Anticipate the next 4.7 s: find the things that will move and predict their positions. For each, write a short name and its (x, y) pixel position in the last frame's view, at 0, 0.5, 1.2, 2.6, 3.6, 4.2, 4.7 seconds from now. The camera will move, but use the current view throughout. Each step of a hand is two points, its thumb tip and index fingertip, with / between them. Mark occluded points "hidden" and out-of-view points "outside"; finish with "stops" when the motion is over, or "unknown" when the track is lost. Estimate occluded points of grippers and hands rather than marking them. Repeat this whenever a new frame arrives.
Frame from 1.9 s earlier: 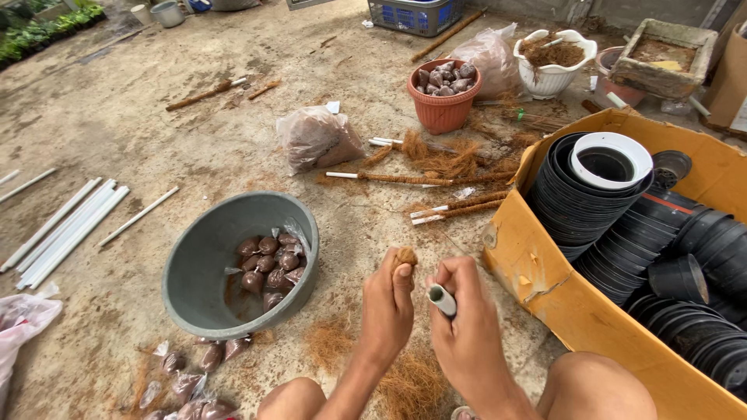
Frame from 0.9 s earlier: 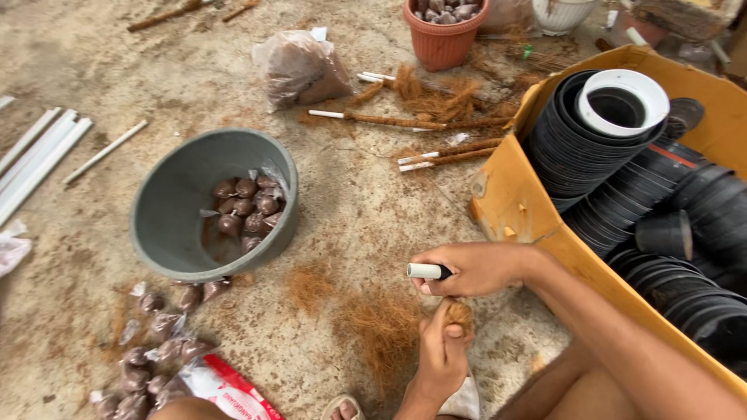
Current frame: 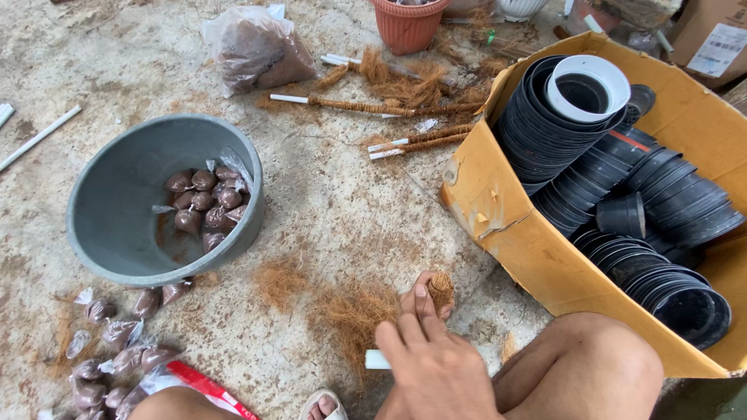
long white pipe with coir-wrapped tip: (439, 294) (429, 326) (422, 369) (408, 318) (393, 349) (329, 342) (315, 302)
short pipe spool with black thread: (378, 359) (475, 299) (396, 300) (451, 297) (402, 239) (329, 204) (307, 206)
left hand: (445, 316)/(433, 299) (411, 313)/(437, 330) (478, 331)/(481, 315) (387, 293)/(409, 285) (352, 272)/(383, 281) (267, 238)/(307, 273) (278, 227)/(305, 247)
right hand: (398, 335)/(408, 336) (451, 300)/(458, 320) (425, 314)/(441, 305) (417, 307)/(401, 280) (373, 245)/(369, 241) (284, 231)/(273, 217) (293, 222)/(263, 180)

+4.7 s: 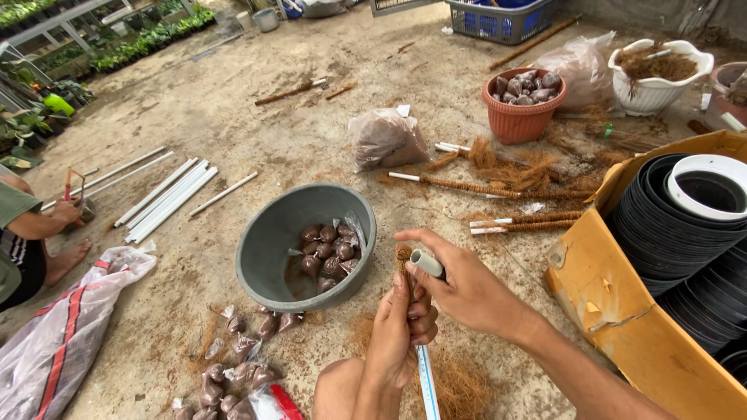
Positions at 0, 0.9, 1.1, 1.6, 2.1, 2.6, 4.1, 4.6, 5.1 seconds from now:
long white pipe with coir-wrapped tip: (420, 350) (459, 363) (424, 356) (402, 375) (416, 379) (429, 390) (509, 368) (453, 378) (422, 370)
short pipe spool with black thread: (427, 264) (377, 242) (409, 260) (471, 285) (491, 305) (450, 319) (420, 327) (487, 361) (455, 315)
left hand: (399, 278)/(418, 299) (448, 329)/(469, 362) (405, 325)/(435, 346) (376, 305)/(370, 274) (394, 307)/(391, 276) (404, 309)/(395, 286) (498, 369)/(529, 388) (435, 338)/(464, 362) (398, 338)/(426, 376)
right hand: (415, 274)/(396, 239) (383, 274)/(378, 282) (399, 290)/(397, 300) (442, 300)/(450, 326) (442, 317)/(463, 337) (406, 324)/(415, 335) (423, 369)/(465, 370) (477, 378)/(468, 361) (418, 333)/(400, 319)

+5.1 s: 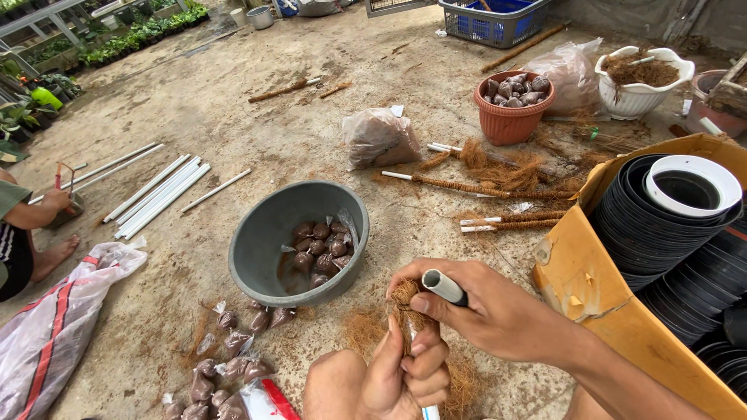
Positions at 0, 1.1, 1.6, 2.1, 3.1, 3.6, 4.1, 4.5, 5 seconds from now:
long white pipe with coir-wrapped tip: (414, 344) (412, 349) (403, 356) (391, 378) (347, 306) (330, 336) outside outside outside
short pipe spool with black thread: (446, 288) (426, 252) (405, 251) (379, 257) (344, 188) (344, 232) (358, 370) (357, 384) (373, 391)
left hand: (392, 315)/(418, 349) (388, 259)/(410, 250) (377, 252)/(389, 253) (363, 249)/(382, 239) (332, 183)/(349, 179) (324, 217)/(353, 227) (344, 350)/(350, 355) (347, 363)/(341, 359) (338, 365)/(329, 360)
right hand: (411, 304)/(394, 293) (407, 256)/(394, 267) (405, 247)/(401, 257) (380, 253)/(377, 253) (340, 194)/(336, 193) (344, 238)/(342, 234) (350, 361)/(354, 357) (350, 372)/(355, 362) (359, 318)/(364, 298)

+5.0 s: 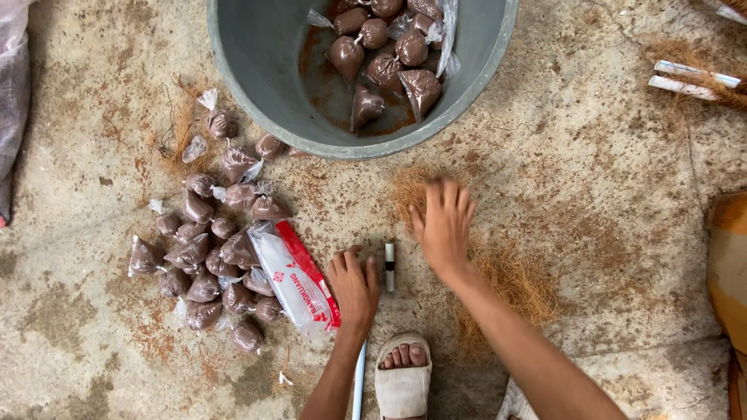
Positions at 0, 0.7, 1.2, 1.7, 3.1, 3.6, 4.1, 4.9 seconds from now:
long white pipe with coir-wrapped tip: (358, 373) (373, 326) stops
wispy tuft of coconut fiber: (181, 126) (181, 126) (181, 126) (181, 126) (182, 128) (179, 134) (280, 193) (505, 238)
left hand: (369, 259)/(356, 248) (442, 250)/(442, 219) (452, 284)/(455, 254) (467, 337)/(477, 320) (187, 161)/(182, 155) (178, 167)/(177, 162) (302, 227)/(309, 227) (331, 184)/(328, 154)
right hand: (411, 205)/(427, 179) (456, 216)/(465, 198) (539, 108)/(521, 119) outside unknown

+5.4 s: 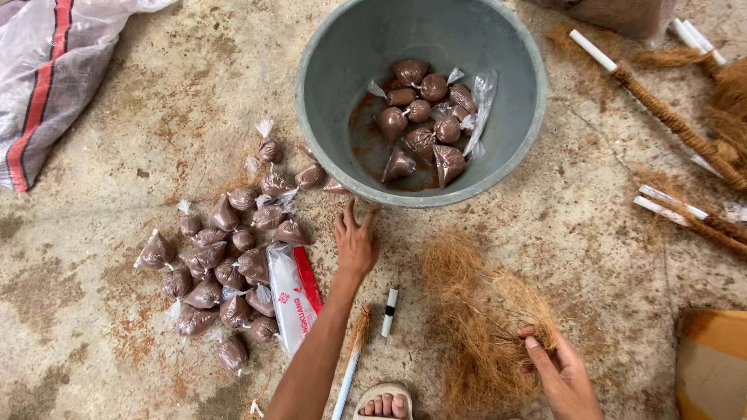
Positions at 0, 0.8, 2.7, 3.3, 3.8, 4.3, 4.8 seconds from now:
wispy tuft of coconut fiber: (525, 303) (598, 339) outside hidden hidden hidden hidden
thin dark twig-like strand: (504, 338) (529, 330) hidden hidden hidden hidden hidden
left hand: (370, 235)/(373, 208) (419, 287)/(428, 280) outside (603, 411)/(586, 391) (593, 385)/(561, 381) (571, 350)/(564, 355) (565, 348)/(575, 342)
right hand: (531, 342)/(534, 328) (567, 352)/(559, 337) (611, 383)/(595, 369) (542, 326)/(528, 318) outside outside outside

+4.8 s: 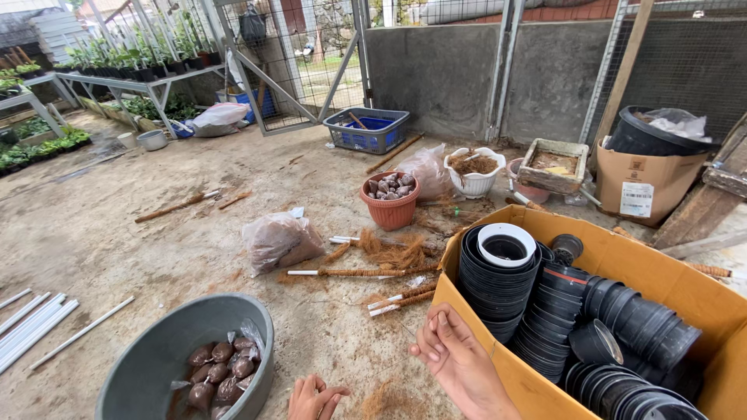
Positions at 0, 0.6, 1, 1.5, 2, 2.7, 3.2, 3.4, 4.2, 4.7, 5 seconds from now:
thin dark twig-like strand: hidden hidden (353, 331) (356, 345) (367, 337) (371, 334) (375, 331) (375, 331) (344, 375) hidden hidden
left hand: (339, 395)/(347, 388) (345, 373)/(335, 362) (334, 347)/(329, 345) (332, 341)/(331, 345) (344, 341)/(347, 347) (353, 347)/(351, 354) (354, 350)/(354, 358) (355, 350)/(356, 358) (338, 342)/(348, 351) (346, 342)/(346, 327) (386, 353)/(386, 341)
right hand: (441, 312)/(435, 329) (437, 294)/(437, 303) (423, 349)/(421, 357) (425, 331)/(427, 337) (385, 339)/(387, 334) (386, 327)/(387, 330) (400, 314)/(401, 318) (401, 311)/(402, 316) (433, 285)/(433, 289) (409, 298)/(410, 300) (378, 318)/(380, 319)

